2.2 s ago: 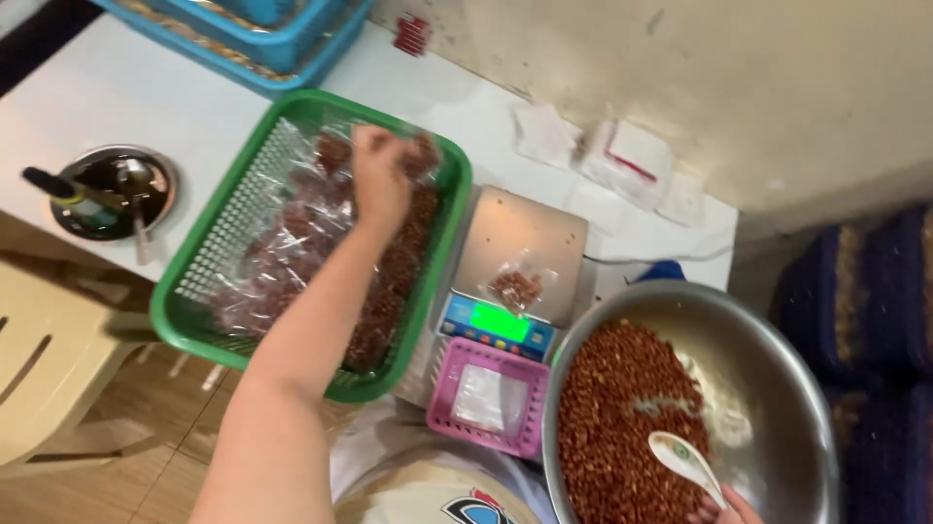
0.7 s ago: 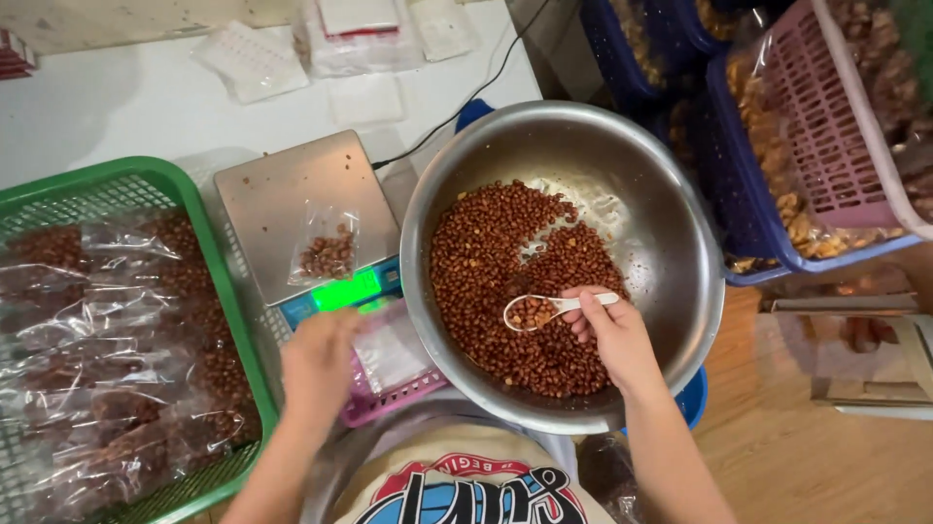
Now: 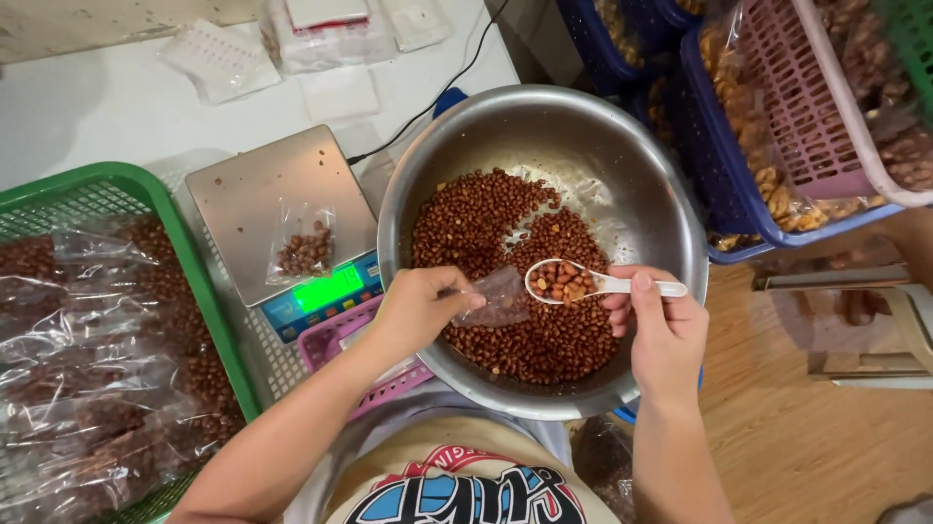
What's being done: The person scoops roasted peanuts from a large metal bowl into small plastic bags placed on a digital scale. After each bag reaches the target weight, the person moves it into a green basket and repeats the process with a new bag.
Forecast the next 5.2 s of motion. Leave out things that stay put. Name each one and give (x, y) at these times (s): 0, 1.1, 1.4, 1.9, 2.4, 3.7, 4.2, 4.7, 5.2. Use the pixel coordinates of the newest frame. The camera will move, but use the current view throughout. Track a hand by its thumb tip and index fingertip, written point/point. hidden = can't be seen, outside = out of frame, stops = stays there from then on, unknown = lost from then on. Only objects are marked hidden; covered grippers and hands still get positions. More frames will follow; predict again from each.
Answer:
white plastic soup spoon: (590, 282) (569, 286) (546, 284) (511, 295) (512, 308) (544, 282) (493, 316) (572, 281) (559, 276)
small clear peanut bag: (305, 246) (98, 214) (57, 251) hidden hidden hidden hidden hidden hidden
small clear peanut bag: (491, 298) (313, 251) (313, 251) (313, 251) (313, 251) (313, 251) (267, 204) (464, 304) (389, 282)
small clear peanut bag: hidden hidden hidden hidden (349, 337) (287, 229) (294, 258) stops
left hand: (481, 298)/(477, 300) (64, 252)/(70, 209) (63, 242)/outside (379, 348)/(377, 335) (332, 335)/(340, 341) (303, 222)/(306, 231) (248, 214)/(231, 201) (467, 340)/(464, 269) (375, 266)/(395, 276)
right hand: (640, 273)/(614, 273) (605, 293)/(597, 280) (564, 281)/(562, 270) (533, 275)/(522, 270) (525, 289)/(512, 295) (576, 296)/(563, 283) (512, 310)/(501, 309) (613, 295)/(598, 280) (592, 309)/(582, 286)

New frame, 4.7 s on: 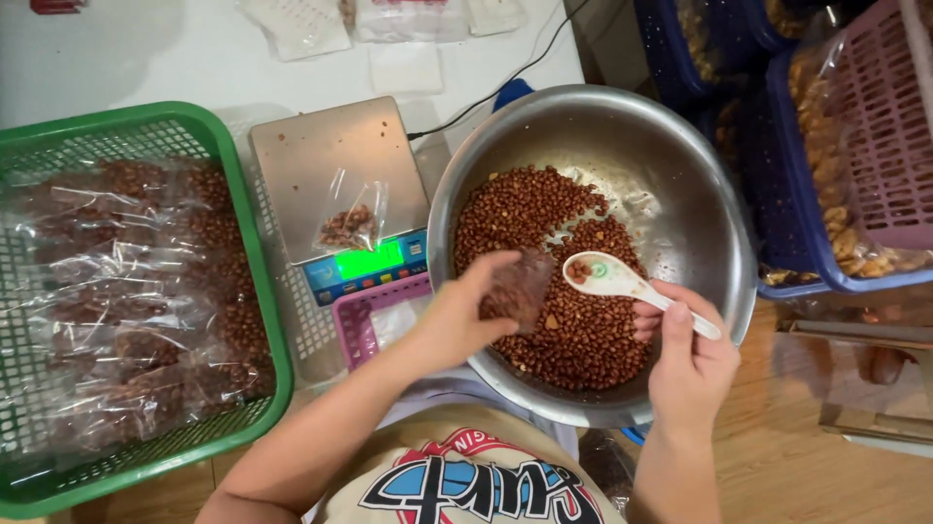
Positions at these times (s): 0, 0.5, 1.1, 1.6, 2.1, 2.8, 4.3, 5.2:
white plastic soup spoon: (627, 285) (618, 278) (535, 310) (633, 291) (628, 285) (537, 306) (555, 312) (601, 292)
small clear peanut bag: (515, 291) (444, 258) (349, 210) (349, 210) (349, 210) (318, 147) (463, 257) (390, 199)
small clear peanut bag: (353, 218) (353, 218) (301, 151) (522, 291) (476, 261) (375, 208) (375, 208) hidden
left hand: (512, 328)/(520, 256) (433, 239)/(450, 253) (286, 147)/(278, 134) (529, 338)/(519, 248) (473, 252)/(487, 253) (302, 144)/(290, 127) (470, 290)/(454, 213) (393, 195)/(399, 207)
right hand: (669, 306)/(653, 289) (648, 316)/(640, 292) (562, 307)/(550, 302) (677, 306)/(661, 293) (654, 317)/(647, 300) (562, 306)/(551, 299) (584, 305)/(569, 304) (632, 317)/(624, 302)

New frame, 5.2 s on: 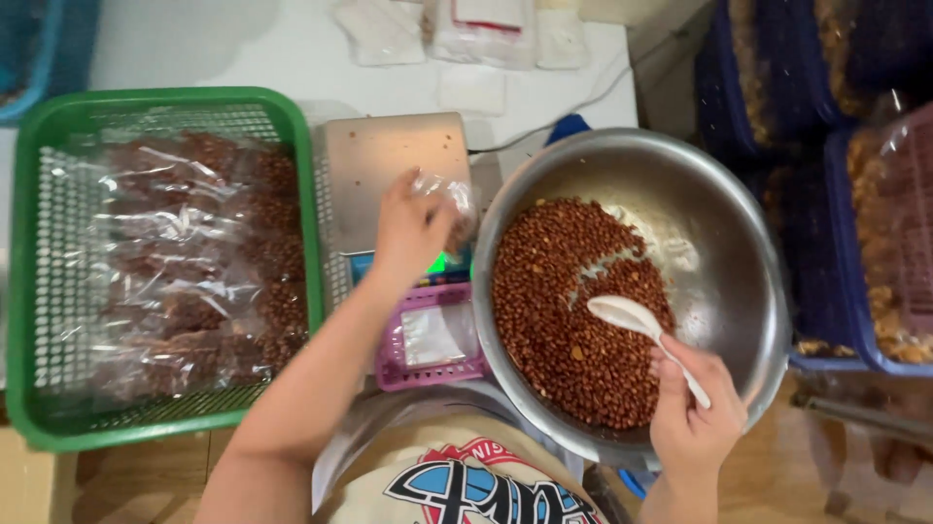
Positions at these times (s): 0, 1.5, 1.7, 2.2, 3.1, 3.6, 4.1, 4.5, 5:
white plastic soup spoon: (644, 329) (663, 244) (589, 264) (586, 324) (624, 320) (689, 306) (626, 317) (600, 319) (600, 292)
small clear peanut bag: (448, 208) (421, 219) (421, 219) (421, 219) (421, 219) (344, 181) (258, 138) (249, 148) hidden
small clear peanut bag: hidden hidden hidden (425, 327) (580, 321) (445, 205) (401, 218) stops
left hand: (450, 205)/(453, 217) (430, 329)/(428, 311) (436, 332)/(433, 318) (398, 321)/(412, 319) (584, 335)/(585, 302) (458, 204)/(458, 213) (244, 148)/(255, 132) (244, 162)/(234, 144) (400, 274)/(404, 266)
right hand: (673, 359)/(666, 342) (678, 244)/(673, 238) (608, 266)/(590, 264) (599, 318)/(581, 321) (648, 332)/(630, 328) (729, 350)/(721, 329) (658, 332)/(652, 315) (621, 327)/(615, 314) (630, 301)/(619, 298)

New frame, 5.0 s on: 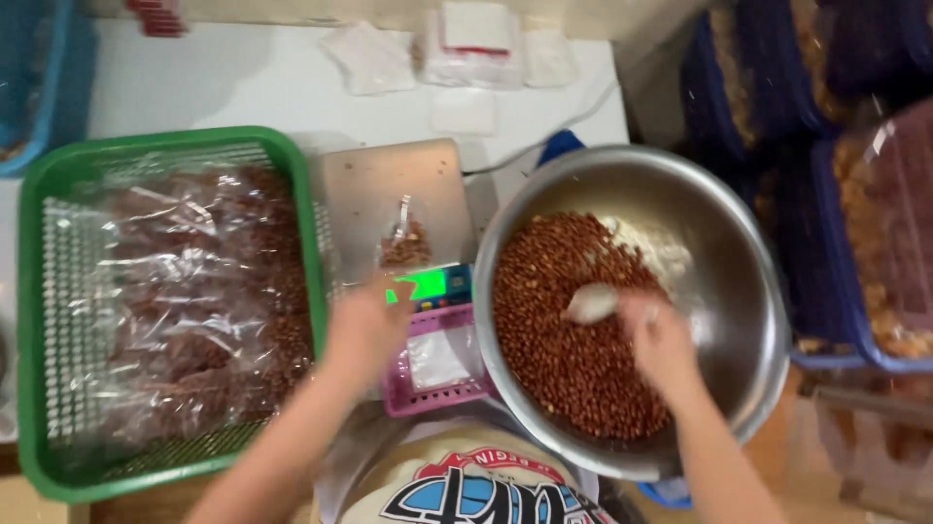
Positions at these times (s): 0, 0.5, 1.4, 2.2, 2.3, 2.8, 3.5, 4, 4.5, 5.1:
white plastic soup spoon: (604, 303) (576, 345) (652, 345) (587, 343) (567, 352) (589, 347) (666, 328) (607, 319) (614, 289) (596, 343)
small clear peanut bag: (404, 240) (404, 240) (404, 240) (404, 240) (374, 182) (468, 247) (518, 320) (124, 257) hidden hidden
small clear peanut bag: hidden hidden (560, 346) (379, 207) (397, 245) stops
left hand: (405, 298)/(408, 289) (438, 338)/(442, 337) (561, 345)/(554, 343) (406, 208)/(389, 190) (382, 197)/(388, 177) (473, 266)/(436, 214) (518, 319)/(520, 312) (145, 257)/(106, 251) (421, 342)/(426, 333) (425, 324)/(425, 318)
right hand: (634, 310)/(623, 307) (603, 328)/(588, 332) (701, 342)/(677, 337) (607, 352)/(600, 337) (588, 353)/(579, 342) (621, 344)/(606, 339) (699, 367)/(692, 350) (632, 330)/(627, 313) (631, 296)/(624, 287) (634, 330)/(615, 328)

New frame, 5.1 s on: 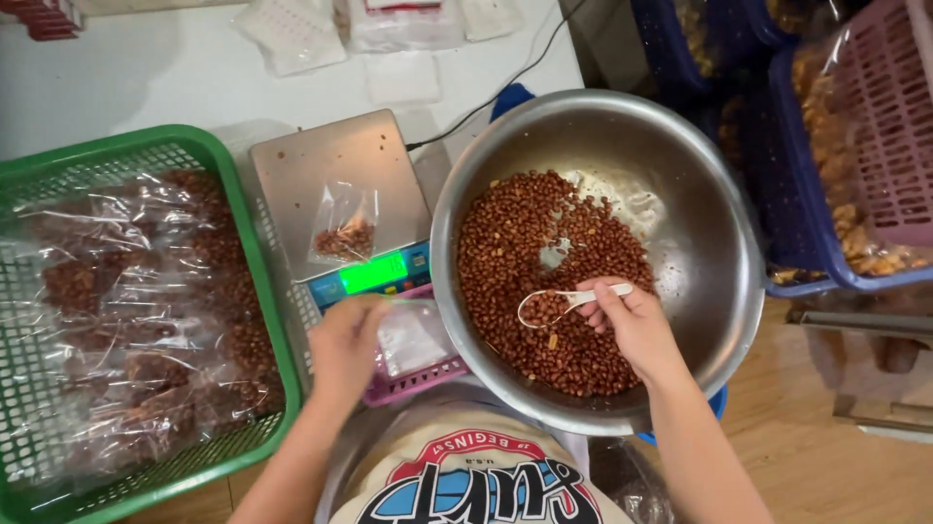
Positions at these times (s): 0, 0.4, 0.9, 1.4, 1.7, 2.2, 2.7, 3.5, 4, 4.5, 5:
white plastic soup spoon: (566, 303) (572, 302) (619, 293) (641, 287) (581, 286) (543, 303) (652, 289) (652, 291) (652, 293) (656, 299) (589, 305)
small clear peanut bag: (344, 230) (344, 230) (344, 230) (344, 230) (344, 230) (369, 189) (539, 305) (551, 322) (554, 319) (551, 315) (313, 193)
small clear peanut bag: hidden hidden (516, 307) (538, 304) (340, 207) (338, 215) (336, 223) stops
left hand: (386, 307)/(385, 301) (404, 327)/(411, 320) (505, 306)/(505, 300) (546, 300)/(548, 282) (340, 203)/(350, 203) (347, 182)/(329, 158) (535, 341)/(549, 276) (555, 346)/(563, 310) (562, 349)/(559, 303) (564, 340)/(566, 303) (312, 189)/(298, 165)
right hand: (602, 284)/(583, 284) (614, 286)/(593, 285) (676, 285)/(648, 281) (662, 337)/(652, 319) (615, 298)/(603, 284) (578, 292)/(564, 294) (712, 305)/(685, 291) (708, 299)/(686, 291) (706, 302)/(684, 294) (679, 345)/(676, 332) (626, 320)/(617, 305)

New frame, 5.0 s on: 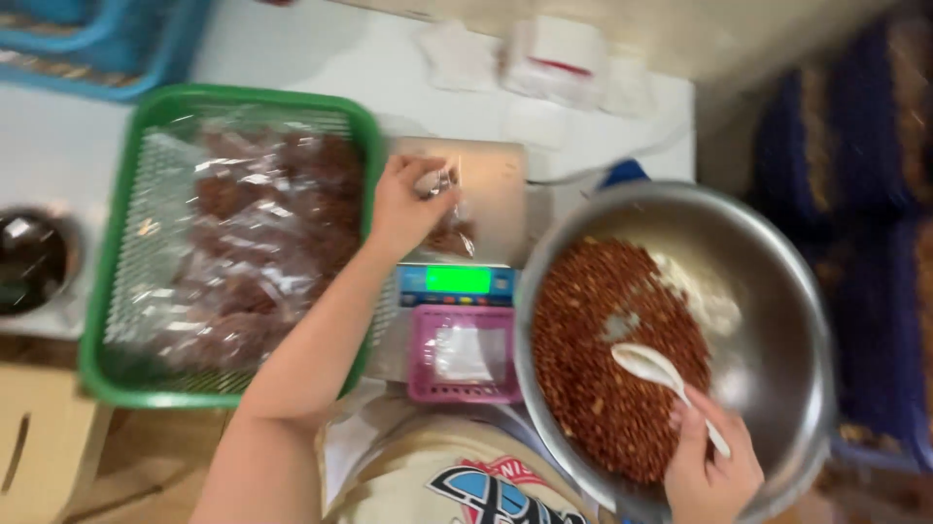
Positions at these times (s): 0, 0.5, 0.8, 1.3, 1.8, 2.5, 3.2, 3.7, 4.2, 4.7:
white plastic soup spoon: (665, 378) (632, 345) (625, 346) (645, 324) (609, 368) (652, 373) (679, 382) (612, 365) (605, 364) (652, 385)
small clear peanut bag: (442, 192) (452, 234) (452, 234) (452, 234) (452, 234) (452, 234) (452, 234) (452, 234) (522, 242) (571, 331)
small clear peanut bag: (453, 236) (201, 195) hidden hidden hidden hidden hidden hidden hidden hidden
small clear peanut bag: hidden hidden hidden hidden (460, 340) (532, 352) (607, 366) (443, 202) (460, 216) (481, 234)
left hand: (445, 189)/(441, 166) (240, 198)/(204, 181) (371, 272)/(376, 255) (469, 352)/(469, 342) (462, 325)/(455, 318) (534, 347)/(538, 335) (638, 393)/(643, 356) (457, 202)/(453, 195) (515, 254)/(500, 219) (582, 362)/(593, 306)
right hand: (699, 405)/(693, 388) (655, 357)/(655, 343) (657, 355)/(650, 348) (676, 337)/(666, 330) (646, 362)/(629, 358) (705, 376)/(683, 367) (686, 439)/(676, 425) (637, 382)/(628, 366) (647, 372)/(630, 366) (692, 390)/(679, 385)

